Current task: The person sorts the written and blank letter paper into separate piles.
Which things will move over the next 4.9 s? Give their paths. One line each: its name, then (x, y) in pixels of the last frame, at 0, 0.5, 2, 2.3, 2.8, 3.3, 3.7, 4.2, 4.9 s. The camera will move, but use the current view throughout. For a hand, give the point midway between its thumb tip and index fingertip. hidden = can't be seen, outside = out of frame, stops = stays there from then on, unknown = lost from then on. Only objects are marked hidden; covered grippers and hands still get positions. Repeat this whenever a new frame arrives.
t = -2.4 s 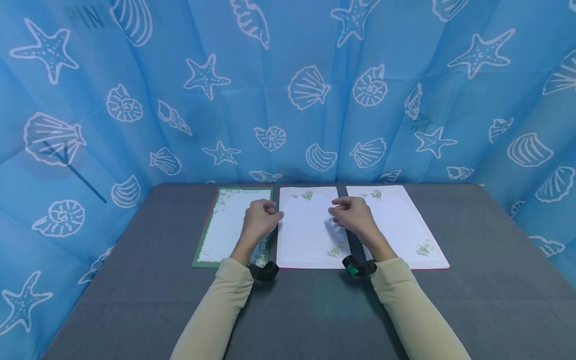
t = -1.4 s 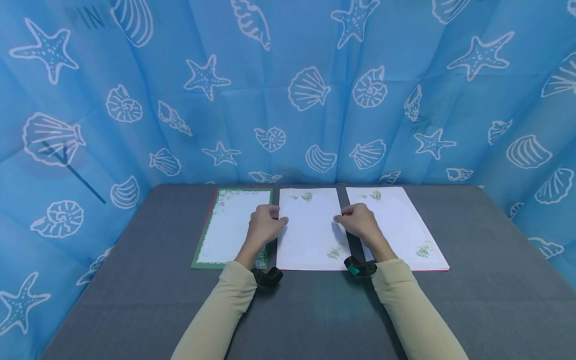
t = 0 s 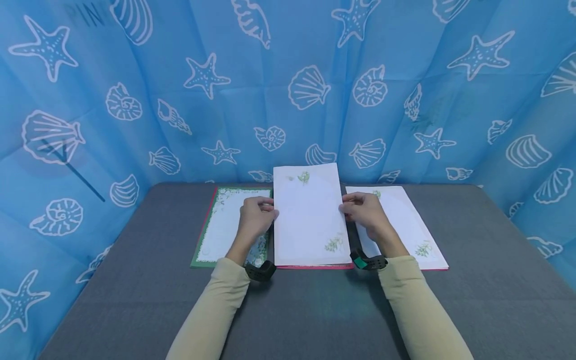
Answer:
white letter paper with green leaf prints: (310, 214) (310, 203) (339, 200) (355, 205) (371, 214) (381, 222) (386, 225) stops
left hand: (281, 206) (281, 196) (309, 190) (326, 195) (341, 205) (352, 214) (357, 215) stops
right hand: (347, 203) (351, 195) (380, 187) (391, 191) (405, 203) (417, 209) (422, 212) (426, 213) (427, 215)

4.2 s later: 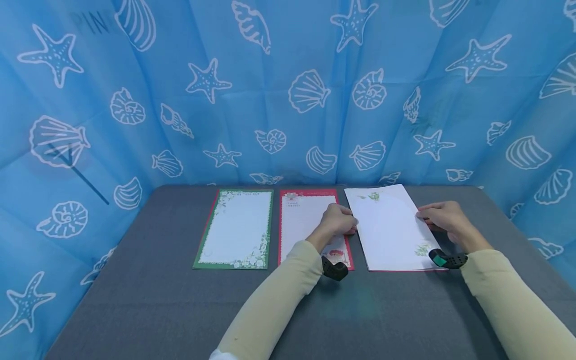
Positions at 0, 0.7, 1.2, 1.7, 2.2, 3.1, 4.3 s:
left hand: (361, 218) (361, 217) (361, 218) (362, 218) (362, 217) (333, 204) (284, 200)
right hand: (427, 215) (428, 217) (427, 217) (426, 218) (428, 218) (400, 203) (352, 201)

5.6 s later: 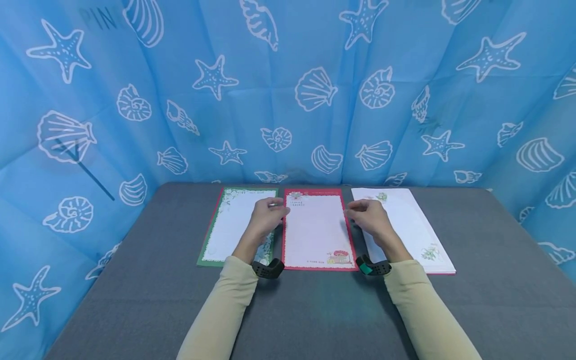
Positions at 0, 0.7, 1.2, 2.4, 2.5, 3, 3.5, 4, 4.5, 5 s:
red-bordered letter paper with writing: (316, 228) (317, 228) (317, 227) (313, 204) (312, 203) (298, 204) (269, 205) (247, 210) (241, 216) (243, 221)
left hand: (292, 204) (293, 207) (292, 209) (285, 196) (284, 195) (269, 192) (240, 194) (221, 198) (214, 205) (216, 211)
right hand: (352, 209) (351, 214) (353, 216) (353, 198) (353, 196) (340, 198) (310, 198) (287, 203) (278, 210) (279, 216)

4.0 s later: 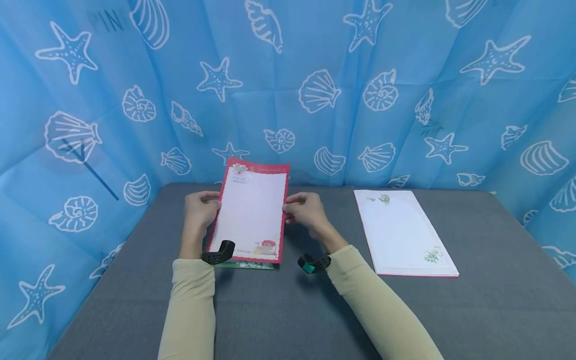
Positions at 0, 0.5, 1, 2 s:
red-bordered letter paper with writing: (250, 211) (244, 216) (246, 222) (247, 225)
left hand: (224, 198) (217, 206) (219, 212) (221, 222)
right hand: (290, 205) (281, 211) (282, 217) (281, 220)

